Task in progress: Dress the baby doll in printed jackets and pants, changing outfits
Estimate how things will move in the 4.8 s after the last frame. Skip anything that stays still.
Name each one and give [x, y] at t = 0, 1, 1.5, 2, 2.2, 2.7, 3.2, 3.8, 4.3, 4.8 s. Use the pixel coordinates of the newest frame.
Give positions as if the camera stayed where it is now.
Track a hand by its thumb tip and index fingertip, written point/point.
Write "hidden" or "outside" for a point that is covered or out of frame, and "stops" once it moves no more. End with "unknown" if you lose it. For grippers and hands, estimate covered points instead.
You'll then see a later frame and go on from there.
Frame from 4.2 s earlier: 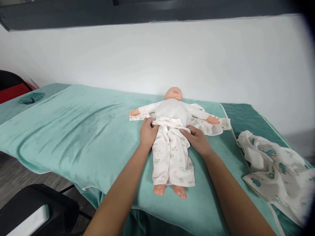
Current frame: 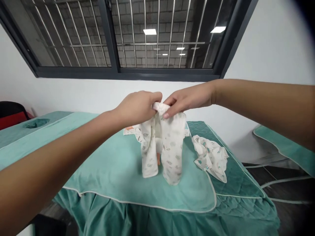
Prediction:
baby doll with white cloth body: [158, 134] [158, 134] [153, 129] [135, 120] [122, 120] [118, 123] stops
white pants with pastel print: [165, 139] [139, 155] [141, 151] [141, 151] [141, 151] [141, 151] [137, 169] [156, 145] [145, 152] [161, 145]
white jacket with pastel print: [133, 131] [133, 131] [133, 131] [133, 131] [133, 131] [133, 131] [128, 116] [153, 126] [130, 127] [147, 133]
left hand: [154, 111]/[155, 110] [136, 137]/[135, 129] [148, 130]/[145, 131] [128, 119]/[126, 122] [115, 121]/[114, 123] [108, 125]/[107, 126] [141, 142]/[148, 140] [156, 121]/[159, 116] [149, 135]/[145, 127] [153, 150]/[148, 134]
right hand: [164, 120]/[167, 119] [143, 117]/[145, 109] [153, 117]/[162, 115] [137, 111]/[139, 113] [126, 112]/[129, 113] [137, 116]/[139, 120] [156, 127]/[155, 128] [171, 136]/[173, 136] [149, 134]/[144, 134] [161, 132]/[153, 132]

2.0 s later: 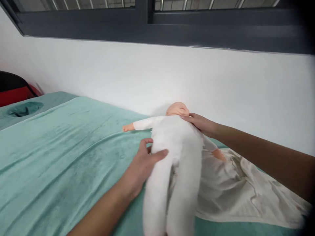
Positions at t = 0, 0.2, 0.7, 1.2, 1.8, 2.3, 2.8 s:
baby doll with white cloth body: [176, 139] [145, 131] [137, 134] stops
white pants with pastel print: [177, 201] [177, 201] [177, 201] outside outside outside outside
white jacket with pastel print: [241, 190] [241, 190] [241, 190] [230, 189] hidden outside hidden
left hand: [167, 147]/[156, 141] [133, 139]/[130, 136] [117, 147]/[116, 145] outside unknown
right hand: [181, 116]/[179, 118] [155, 114]/[157, 112] [173, 122]/[172, 128] [242, 183]/[235, 180] unknown

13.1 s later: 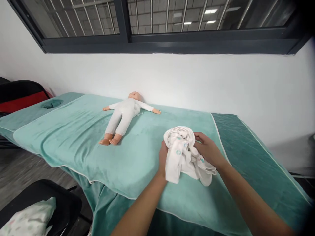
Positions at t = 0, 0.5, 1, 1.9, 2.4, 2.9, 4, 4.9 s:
white pants with teal print: [185, 157] [187, 155] [181, 157] [225, 153] [208, 159] [240, 166] [250, 171] [250, 171]
white jacket with teal print: [182, 138] [182, 135] [190, 140] [182, 153] [183, 155] [187, 153] [186, 154] [170, 143]
left hand: [177, 147]/[173, 138] [176, 148]/[172, 141] [173, 148]/[172, 144] [172, 146]/[172, 145] [174, 148]/[174, 148] [176, 145]/[175, 148] [180, 136]/[181, 135] [142, 109]/[151, 104]
right hand: [192, 141]/[189, 135] [195, 132]/[194, 129] [174, 151]/[179, 136] [228, 138]/[213, 138] [208, 140]/[207, 138] [237, 158]/[240, 155] [200, 144]/[198, 132] [185, 126]/[194, 130]

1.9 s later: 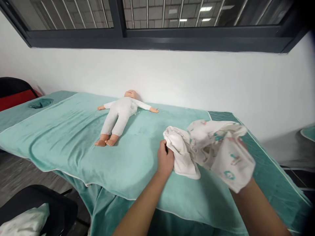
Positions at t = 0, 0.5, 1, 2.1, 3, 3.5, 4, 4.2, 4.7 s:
white pants with teal print: [224, 151] [207, 157] [236, 162] [246, 166] stops
white jacket with teal print: [181, 152] [182, 154] [186, 152] [185, 154] [170, 143] [167, 136] [174, 153] [170, 155] [170, 152]
left hand: [170, 145]/[171, 144] [173, 147]/[173, 148] [175, 144]/[174, 147] [179, 136]/[179, 133] [140, 108]/[150, 103] [135, 115]/[136, 115] [146, 126]/[143, 125] [156, 134]/[157, 129] [164, 134]/[160, 125]
right hand: [228, 136]/[212, 136] [207, 138]/[206, 136] [234, 154]/[236, 151] [200, 143]/[197, 131] [186, 125]/[194, 129] [219, 125]/[209, 125] [207, 135]/[205, 133] [182, 144]/[180, 135] [175, 138]/[182, 133]

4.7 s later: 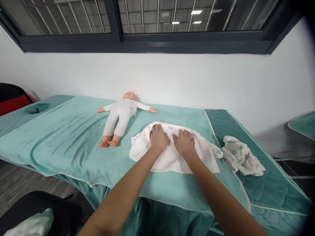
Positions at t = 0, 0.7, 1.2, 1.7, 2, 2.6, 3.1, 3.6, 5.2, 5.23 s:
white jacket with teal print: [171, 149] [171, 134] [171, 133] [171, 133] [171, 133] [172, 133] [172, 133] [172, 134] [174, 134] [174, 134]
left hand: [165, 133]/[160, 124] [165, 121]/[161, 113] [166, 119]/[161, 113] [165, 120]/[161, 116] [166, 120]/[161, 116] [165, 124]/[160, 119] [165, 127]/[160, 122] [164, 131]/[160, 125] [160, 128]/[161, 126] [160, 128]/[161, 126]
right hand: [175, 135]/[181, 131] [177, 124]/[182, 117] [176, 122]/[182, 116] [175, 122]/[181, 118] [175, 122]/[180, 118] [175, 122]/[181, 118] [177, 122]/[180, 119] [176, 123]/[180, 119] [209, 127]/[209, 131] [209, 127]/[210, 132]

